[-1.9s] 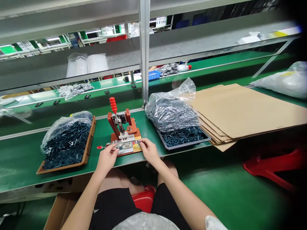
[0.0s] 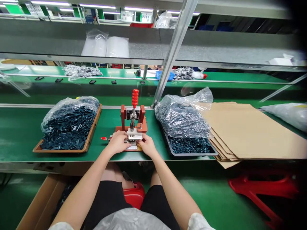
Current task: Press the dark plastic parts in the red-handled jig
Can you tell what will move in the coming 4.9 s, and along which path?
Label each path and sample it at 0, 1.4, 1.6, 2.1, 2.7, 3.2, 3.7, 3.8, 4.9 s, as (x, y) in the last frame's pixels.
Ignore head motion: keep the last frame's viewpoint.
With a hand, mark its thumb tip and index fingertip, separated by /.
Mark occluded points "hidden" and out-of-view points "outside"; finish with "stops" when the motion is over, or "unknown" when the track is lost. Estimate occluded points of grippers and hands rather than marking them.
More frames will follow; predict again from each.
left hand: (130, 144)/(130, 140) (126, 131)/(121, 124) (122, 131)/(120, 124) (144, 100)/(137, 95) (141, 85)/(141, 88) (119, 132)/(121, 130) (106, 130)/(107, 129) (108, 141)/(104, 137) (73, 173)/(77, 168)

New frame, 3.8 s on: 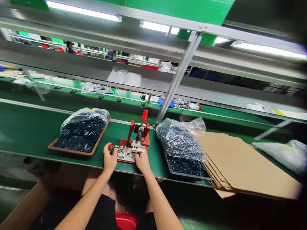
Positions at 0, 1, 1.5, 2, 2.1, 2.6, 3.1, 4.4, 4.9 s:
flat dark plastic part: hidden hidden hidden (101, 143) (108, 153) (127, 147) hidden hidden hidden
left hand: (115, 148)/(111, 144) (77, 174)/(80, 170) (91, 146)/(90, 146) (102, 145)/(105, 143) (110, 147)/(113, 147) (130, 147)/(129, 147) (130, 150)/(132, 150) (115, 138)/(115, 133) (130, 134)/(129, 128)
right hand: (138, 152)/(135, 146) (174, 163)/(173, 160) (174, 162)/(170, 160) (176, 158)/(173, 157) (174, 157)/(171, 155) (147, 156)/(143, 154) (146, 156)/(143, 154) (137, 153)/(134, 149) (140, 152)/(137, 149)

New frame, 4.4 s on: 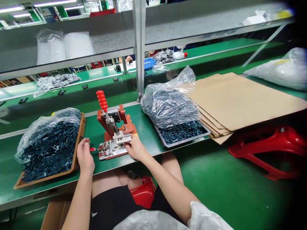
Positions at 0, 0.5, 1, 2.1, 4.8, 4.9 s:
large red ribbed press lever: (102, 100) (102, 100) (111, 128) (105, 99) stops
left hand: (90, 143)/(90, 136) (103, 133)/(102, 124) (126, 134)/(113, 119) (111, 141)/(109, 137) unknown
right hand: (125, 144)/(120, 142) (128, 142)/(124, 140) (130, 143)/(123, 138) (127, 143)/(123, 139) (168, 133)/(163, 133) (168, 135)/(162, 134)

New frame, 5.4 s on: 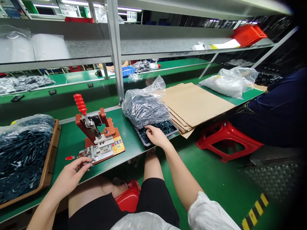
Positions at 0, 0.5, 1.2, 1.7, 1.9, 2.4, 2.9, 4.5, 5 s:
flat dark plastic part: (86, 164) (84, 152) hidden hidden hidden hidden hidden hidden hidden
left hand: (90, 164)/(91, 162) (87, 152)/(87, 151) (100, 149)/(103, 145) (104, 154)/(104, 149) (104, 154)/(104, 149) (104, 153)/(105, 148) (103, 153)/(104, 149) (81, 137)/(82, 131) unknown
right hand: (148, 132)/(143, 128) (120, 152)/(116, 152) (119, 146)/(116, 145) (109, 146)/(106, 146) (109, 147)/(106, 146) (107, 149)/(103, 146) (107, 148)/(102, 148) (110, 147)/(103, 143) unknown

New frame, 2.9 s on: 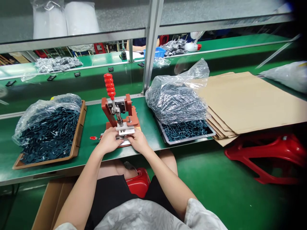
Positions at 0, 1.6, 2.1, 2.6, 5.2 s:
left hand: (123, 140)/(124, 136) (105, 121)/(105, 115) unknown

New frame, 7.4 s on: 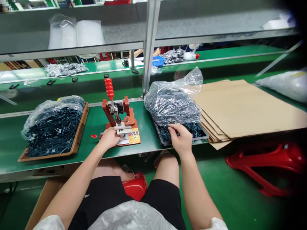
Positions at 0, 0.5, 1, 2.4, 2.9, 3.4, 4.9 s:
large red ribbed press lever: (109, 88) (109, 88) (109, 88) (109, 88) (108, 90) (107, 92) (129, 88)
left hand: (122, 135)/(121, 132) (122, 139)/(122, 134) (121, 139)/(122, 136) (99, 96)/(95, 84) unknown
right hand: (169, 128)/(166, 127) (128, 134)/(125, 134) (125, 136)/(121, 134) (128, 133)/(124, 134) (129, 136)/(125, 132) (126, 137)/(121, 131) (120, 170)/(114, 163)

